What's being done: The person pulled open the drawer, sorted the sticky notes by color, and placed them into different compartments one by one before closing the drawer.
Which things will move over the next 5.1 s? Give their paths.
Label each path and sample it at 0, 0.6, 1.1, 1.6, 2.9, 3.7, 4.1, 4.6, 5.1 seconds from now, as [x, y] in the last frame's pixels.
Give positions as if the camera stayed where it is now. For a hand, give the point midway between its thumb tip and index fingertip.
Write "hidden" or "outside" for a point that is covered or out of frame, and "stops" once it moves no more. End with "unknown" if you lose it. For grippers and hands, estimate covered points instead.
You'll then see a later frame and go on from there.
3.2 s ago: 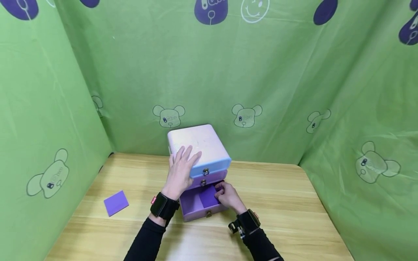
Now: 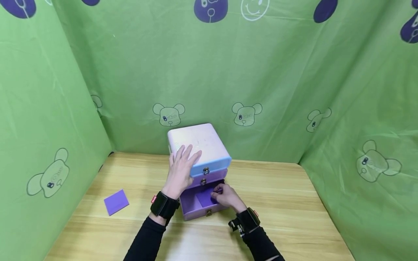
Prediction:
right hand: [223, 193] [222, 192] [222, 187] [224, 173] [225, 156] [226, 148] stops

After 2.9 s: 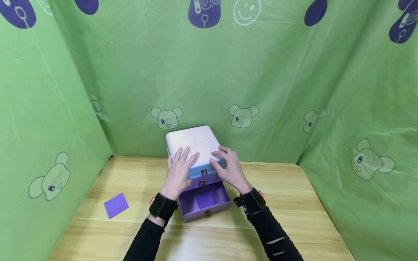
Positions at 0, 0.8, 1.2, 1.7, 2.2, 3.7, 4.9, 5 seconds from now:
left hand: [204, 167] [205, 167] [205, 168] [207, 169] [206, 172] [179, 194] [161, 201] [159, 202]
right hand: [222, 157] [223, 150] stops

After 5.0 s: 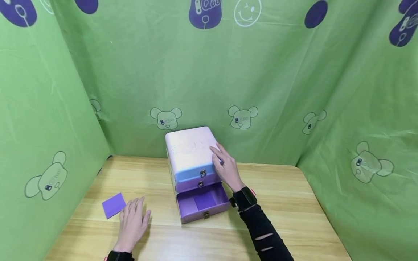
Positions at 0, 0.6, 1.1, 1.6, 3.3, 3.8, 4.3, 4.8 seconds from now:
purple sticky note pad: [114, 206] [114, 206] [114, 206] [116, 204] [119, 206] [119, 210] [121, 213] [127, 212]
left hand: [157, 203] [146, 204] [136, 203] [131, 203] [130, 206] [131, 209] [124, 207] [130, 205]

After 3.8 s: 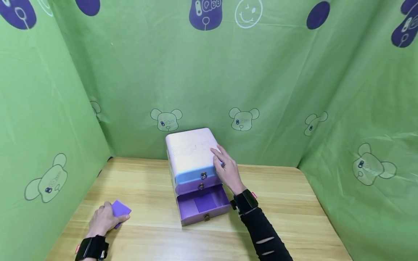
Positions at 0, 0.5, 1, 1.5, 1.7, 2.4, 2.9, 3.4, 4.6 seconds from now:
purple sticky note pad: [120, 212] [121, 215] [127, 214] [131, 213] [133, 214] [141, 215] [145, 212] [154, 209] [172, 207]
left hand: [131, 211] [124, 208] [131, 207] [134, 207] [137, 207] [144, 209] [146, 208] [156, 205] [174, 203]

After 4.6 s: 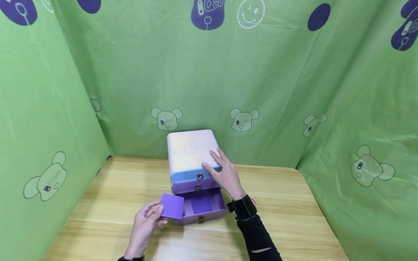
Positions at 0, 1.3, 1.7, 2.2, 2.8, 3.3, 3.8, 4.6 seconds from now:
purple sticky note pad: [172, 207] [187, 203] [191, 202] [195, 202] [197, 203] stops
left hand: [174, 202] [190, 199] [194, 200] [198, 200] [203, 202] [205, 203] stops

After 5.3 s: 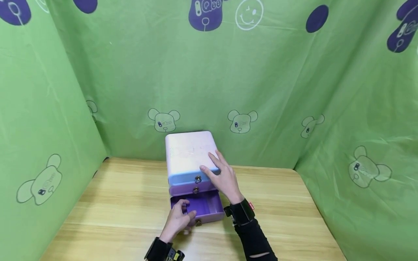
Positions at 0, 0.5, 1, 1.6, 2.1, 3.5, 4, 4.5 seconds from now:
purple drawer with brass knob: [197, 210] [197, 210] [197, 210] [197, 210] [197, 209] [196, 203] [195, 200] [194, 197]
left hand: [203, 206] [203, 206] [206, 201] [223, 229] [219, 231] [215, 213] [213, 208] [213, 206]

